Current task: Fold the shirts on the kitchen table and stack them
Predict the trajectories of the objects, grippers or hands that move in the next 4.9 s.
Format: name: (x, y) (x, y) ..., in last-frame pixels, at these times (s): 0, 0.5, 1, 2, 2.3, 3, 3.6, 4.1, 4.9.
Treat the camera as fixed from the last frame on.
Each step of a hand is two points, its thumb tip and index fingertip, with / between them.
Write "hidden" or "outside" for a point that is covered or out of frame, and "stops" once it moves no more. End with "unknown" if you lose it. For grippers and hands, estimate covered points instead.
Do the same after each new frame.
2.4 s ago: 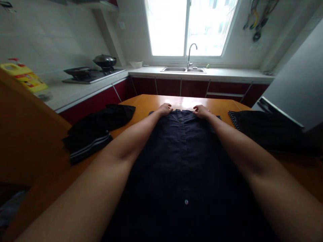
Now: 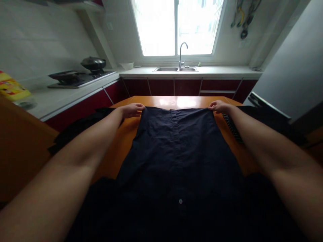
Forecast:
navy button-up shirt: (179, 175) (178, 174) (178, 167) (179, 168) (178, 168) (178, 170) (178, 167) (179, 166) (180, 174)
left hand: (148, 109)/(145, 109) (144, 115)/(144, 113) (141, 107)/(134, 106) (182, 116)/(184, 113) (179, 112)/(179, 109) (176, 107)/(175, 105) (193, 120)/(191, 114) (163, 123)/(158, 118) (152, 126)/(154, 120)
right hand: (205, 109)/(208, 109) (205, 113)/(209, 113) (207, 109)/(209, 109) (183, 119)/(189, 112) (187, 116)/(198, 111) (188, 117)/(197, 112) (203, 112)/(207, 106) (187, 125)/(189, 118) (188, 123)/(190, 117)

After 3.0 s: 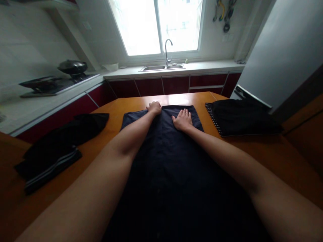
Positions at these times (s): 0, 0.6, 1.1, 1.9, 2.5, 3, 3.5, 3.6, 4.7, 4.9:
navy button-up shirt: (167, 171) (167, 168) (167, 168) (166, 176) (166, 176) (166, 176) (163, 188) (162, 192) outside outside
left hand: (162, 107)/(161, 105) (178, 119)/(177, 113) (148, 125)/(143, 120) (133, 130)/(136, 124) outside outside outside outside outside outside
right hand: (173, 116)/(183, 110) (188, 110)/(193, 103) (173, 124)/(175, 117) (173, 123)/(175, 116) (203, 212)/(190, 190) (281, 220)/(266, 194) (268, 178)/(268, 181) (276, 174)/(274, 175) outside outside

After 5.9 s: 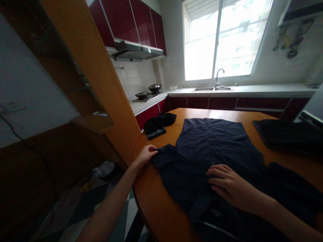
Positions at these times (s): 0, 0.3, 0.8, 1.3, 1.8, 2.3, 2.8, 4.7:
left hand: (161, 150)/(157, 150) (156, 151)/(157, 146) (188, 161)/(185, 149) (196, 145)/(191, 136) (197, 137)/(193, 132) (201, 144)/(200, 136) (200, 142)/(201, 138) unknown
right hand: (214, 187)/(208, 187) (212, 196)/(200, 186) (211, 195)/(197, 182) (208, 197)/(197, 180) (209, 186)/(200, 167) (185, 132)/(183, 129) (189, 121)/(189, 119) (206, 119)/(209, 118)

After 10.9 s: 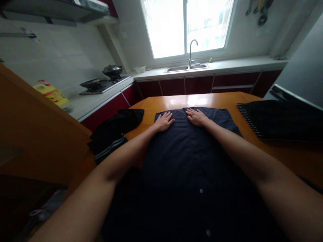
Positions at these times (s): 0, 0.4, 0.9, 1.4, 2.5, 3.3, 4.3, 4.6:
left hand: (174, 119)/(173, 114) (180, 133)/(180, 123) (173, 120)/(167, 115) (194, 145)/(193, 133) (191, 143)/(191, 132) (191, 145)/(192, 133) (189, 118)/(186, 112) (189, 119)/(186, 113)

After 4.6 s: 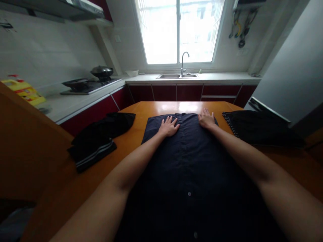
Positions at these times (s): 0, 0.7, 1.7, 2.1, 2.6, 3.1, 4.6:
left hand: (180, 124)/(177, 118) (178, 121)/(175, 116) (172, 119)/(170, 114) (167, 123)/(162, 118) (166, 122)/(162, 118) (166, 121)/(162, 117) (204, 154)/(203, 143)
right hand: (198, 115)/(201, 110) (186, 119)/(186, 114) (180, 120)/(182, 116) (181, 118)/(182, 114) (200, 119)/(203, 116) (215, 109)/(216, 108) (252, 188)/(249, 167)

